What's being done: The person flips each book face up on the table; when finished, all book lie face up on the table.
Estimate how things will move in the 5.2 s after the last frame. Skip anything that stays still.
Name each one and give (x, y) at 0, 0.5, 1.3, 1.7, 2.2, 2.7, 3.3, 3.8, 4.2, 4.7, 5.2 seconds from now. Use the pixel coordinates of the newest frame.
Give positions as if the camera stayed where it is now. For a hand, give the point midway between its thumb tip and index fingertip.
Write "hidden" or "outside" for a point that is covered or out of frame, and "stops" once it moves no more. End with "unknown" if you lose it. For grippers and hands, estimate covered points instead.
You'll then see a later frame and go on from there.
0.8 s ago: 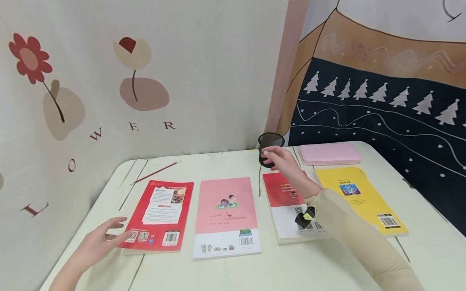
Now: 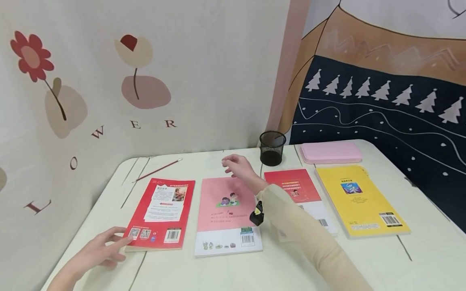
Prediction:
red storybook with colorful illustrated cover: (162, 213) (162, 213) (162, 213) (162, 213) (162, 213) (161, 212) (161, 209) (165, 202) (164, 197) stops
left hand: (120, 237) (121, 237) (123, 236) (124, 241) (124, 242) (122, 241) (119, 239) (120, 230) (116, 223) stops
right hand: (216, 162) (196, 173) (185, 182) (184, 183) (184, 179) (183, 179) (186, 178) (192, 172) (194, 165) (195, 159) (195, 159)

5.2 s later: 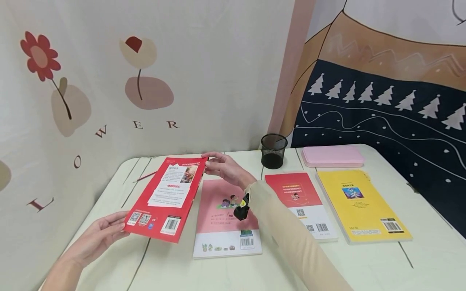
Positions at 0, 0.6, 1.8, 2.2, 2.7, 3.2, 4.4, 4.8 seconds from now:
red storybook with colorful illustrated cover: (167, 197) (166, 195) (164, 187) (164, 188) (162, 189) (160, 185) (158, 190) (161, 201)
left hand: (120, 219) (123, 223) (126, 222) (126, 221) (121, 222) (118, 219) (115, 215) (107, 211)
right hand: (197, 160) (194, 157) (197, 151) (196, 152) (195, 155) (195, 163) (196, 183) (197, 186)

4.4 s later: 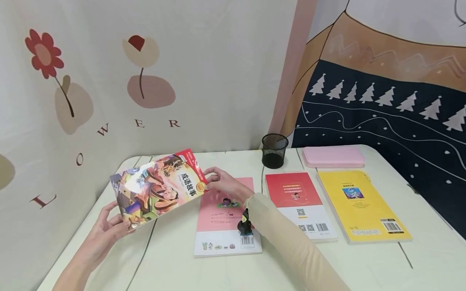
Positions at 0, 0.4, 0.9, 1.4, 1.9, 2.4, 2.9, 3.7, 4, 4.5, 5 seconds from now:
red storybook with colorful illustrated cover: (159, 188) (162, 199) (167, 209) (166, 210) (162, 209) (158, 213) (156, 213) stops
left hand: (116, 213) (109, 208) (116, 216) (118, 225) (117, 234) (116, 239) (113, 241) (109, 243) (112, 232) (141, 220) (172, 224)
right hand: (197, 182) (198, 184) (197, 182) (194, 176) (186, 180) (180, 184) (178, 184) (179, 181) (187, 176) (209, 171) (225, 176)

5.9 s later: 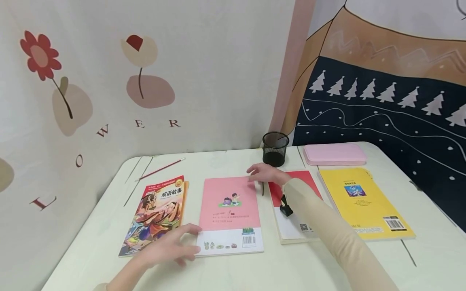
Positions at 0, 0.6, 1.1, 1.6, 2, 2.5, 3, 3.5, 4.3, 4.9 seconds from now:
pink and white book with cartoon children: (229, 214) (229, 214) (229, 213) (230, 210) (229, 210) (229, 208) (231, 203) (234, 198) (235, 196) (234, 193)
left hand: (194, 241) (192, 243) (192, 238) (191, 235) (193, 239) (192, 235) (192, 228) (192, 225) (201, 234) (201, 231)
right hand: (241, 177) (241, 172) (244, 174) (247, 171) (247, 171) (249, 170) (252, 165) (254, 157) (256, 147) (254, 142)

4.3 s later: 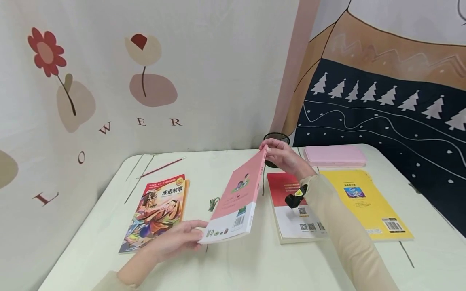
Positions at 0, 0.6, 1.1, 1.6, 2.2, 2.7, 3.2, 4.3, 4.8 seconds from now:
pink and white book with cartoon children: (236, 195) (235, 192) (236, 188) (231, 190) (226, 196) (224, 200) (224, 204) (222, 213) (224, 216)
left hand: (202, 232) (202, 229) (206, 229) (210, 236) (214, 241) (219, 243) (220, 247) (222, 262) (223, 267)
right hand: (257, 147) (255, 142) (256, 139) (248, 139) (237, 141) (228, 148) (224, 154) (218, 169) (216, 171)

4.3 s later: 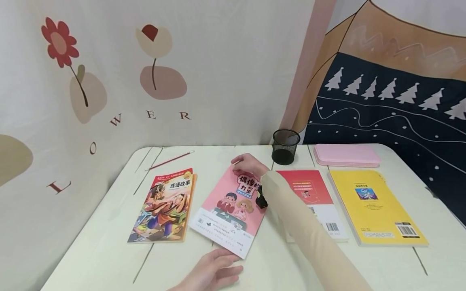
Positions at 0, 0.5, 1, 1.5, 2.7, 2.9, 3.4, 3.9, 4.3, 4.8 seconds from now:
left hand: (228, 259) (229, 263) (225, 262) (205, 234) (186, 231) (186, 230) (187, 228) (188, 236) (190, 235) (191, 233)
right hand: (226, 165) (224, 167) (233, 164) (250, 175) (263, 186) (261, 187) (260, 187) (256, 180) stops

